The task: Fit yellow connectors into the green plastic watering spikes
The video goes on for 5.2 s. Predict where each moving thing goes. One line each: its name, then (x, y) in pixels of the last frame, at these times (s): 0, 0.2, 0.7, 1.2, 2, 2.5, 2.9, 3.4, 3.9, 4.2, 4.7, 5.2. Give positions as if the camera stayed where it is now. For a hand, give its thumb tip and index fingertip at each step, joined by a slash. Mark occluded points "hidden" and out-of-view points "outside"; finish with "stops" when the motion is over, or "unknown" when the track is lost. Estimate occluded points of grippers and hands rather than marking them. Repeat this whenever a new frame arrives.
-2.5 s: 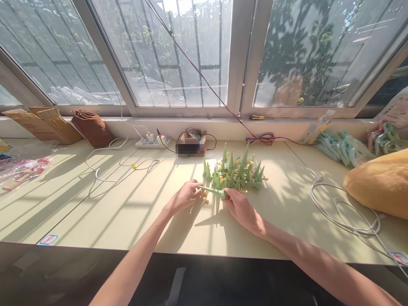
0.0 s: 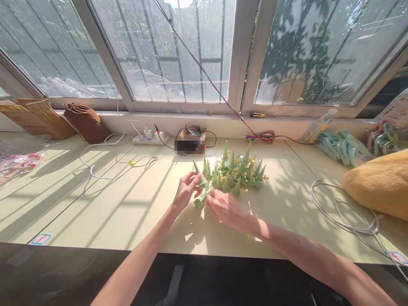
green plastic watering spike: (201, 177) (204, 181) (207, 180) (207, 180) (207, 181) (207, 178) (208, 181) (211, 182) (215, 184) (215, 186) stops
small yellow connector: hidden hidden (215, 209) (215, 211) (223, 198) (221, 194) (220, 193) (220, 191) (221, 191) (221, 191) (223, 192) (220, 193)
left hand: (202, 176)/(201, 181) (205, 178)/(203, 184) (209, 180)/(208, 185) (208, 180)/(212, 183) (210, 181)/(208, 183) (208, 179)/(214, 183) (209, 180)/(210, 183) (212, 182)/(215, 185) (219, 190)/(219, 192) (220, 194)/(221, 193) (219, 198)/(220, 195) (219, 191)/(214, 196)

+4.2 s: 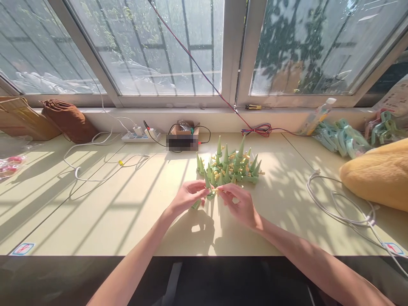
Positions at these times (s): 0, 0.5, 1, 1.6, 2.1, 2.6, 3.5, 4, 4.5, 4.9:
green plastic watering spike: (208, 184) (210, 187) (208, 187) (211, 186) (215, 194) (213, 188) (212, 192) (218, 196) (215, 191) (214, 193)
left hand: (213, 193)/(214, 192) (213, 197)/(214, 193) (212, 190)/(207, 196) (214, 195)/(211, 198) (214, 199)/(219, 195) (214, 195)/(214, 196) (214, 196)/(211, 201) (214, 200)/(221, 196) (216, 195)/(216, 197) (217, 196)/(214, 200)
right hand: (222, 192)/(216, 192) (221, 190)/(218, 191) (219, 196)/(214, 192) (219, 193)/(216, 197) (218, 193)/(222, 201) (219, 190)/(221, 197) (221, 196)/(221, 204) (218, 193)/(225, 202) (219, 190)/(224, 199) (221, 195)/(223, 204)

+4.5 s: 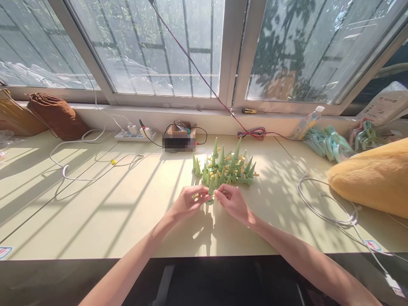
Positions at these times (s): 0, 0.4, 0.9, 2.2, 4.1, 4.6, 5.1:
green plastic watering spike: (210, 192) (209, 195) (214, 197) (212, 195) (204, 186) (206, 190) (206, 191)
left hand: (212, 196)/(211, 198) (212, 197)/(209, 201) (212, 202)/(215, 199) (214, 199)/(213, 199) (203, 187)/(199, 190) (206, 197)/(206, 199) (209, 198)/(208, 192)
right hand: (215, 191)/(220, 200) (217, 196)/(219, 205) (214, 192)/(221, 201) (216, 192)/(221, 201) (217, 200)/(207, 194) (222, 195)/(214, 195) (221, 191)/(215, 191)

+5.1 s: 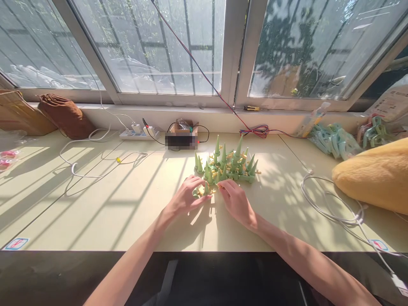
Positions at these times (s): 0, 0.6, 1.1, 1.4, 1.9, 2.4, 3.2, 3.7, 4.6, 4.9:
left hand: (210, 195)/(209, 189) (207, 190)/(202, 196) (207, 190)/(202, 196) (207, 190)/(202, 196) (208, 192)/(205, 196) (210, 193)/(207, 197) (210, 193)/(204, 197) stops
right hand: (222, 188)/(216, 188) (222, 189)/(216, 187) (219, 191)/(214, 189) (218, 191)/(213, 189) (216, 192)/(212, 189) (217, 191)/(213, 190) (217, 191)/(213, 189) (218, 191)/(214, 190) (217, 191)/(213, 191) (214, 194)/(212, 194)

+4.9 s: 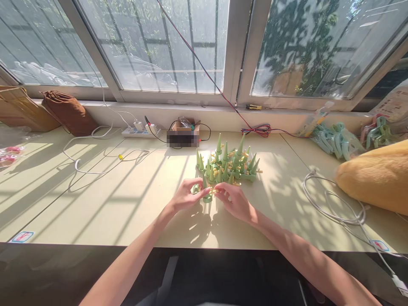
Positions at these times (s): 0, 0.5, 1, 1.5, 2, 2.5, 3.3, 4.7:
green plastic watering spike: (207, 190) (207, 190) (207, 190) (207, 190) (207, 191) (207, 191) (208, 192) (197, 174)
left hand: (211, 189)/(204, 194) (211, 189)/(206, 195) (212, 190)/(206, 195) (212, 190)/(204, 195) (212, 191)/(203, 196) (212, 191)/(203, 196) (214, 193)/(203, 197) (202, 176)/(197, 181)
right hand: (216, 192)/(213, 192) (215, 193)/(215, 194) (215, 192)/(216, 194) (215, 193)/(215, 193) (215, 193)/(216, 196) (215, 193)/(217, 197) (216, 193)/(222, 201) (219, 187)/(224, 201)

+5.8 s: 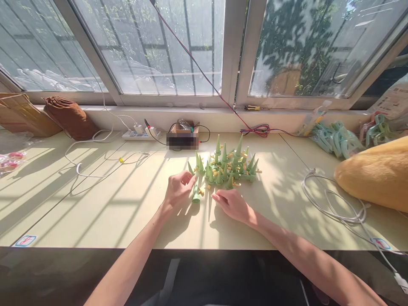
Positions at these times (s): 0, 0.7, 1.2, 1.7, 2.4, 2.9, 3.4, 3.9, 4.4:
green plastic watering spike: (196, 196) (195, 195) (193, 184) (194, 186) (204, 190) (205, 194) stops
small yellow connector: (202, 193) (202, 193) (200, 191) (206, 193) (216, 188) (215, 190) (213, 194) stops
left hand: (196, 177)/(193, 180) (200, 186)/(200, 183) (196, 176)/(195, 171) (198, 178)/(196, 176) (204, 182)/(199, 183) (207, 185)/(202, 187) (209, 185)/(204, 186) stops
right hand: (214, 195)/(227, 203) (214, 196)/(223, 205) (206, 194)/(203, 190) (209, 200)/(213, 203) (222, 187)/(217, 193) (221, 189)/(216, 192) (218, 194)/(215, 195) (218, 195)/(214, 198) (216, 197)/(214, 194)

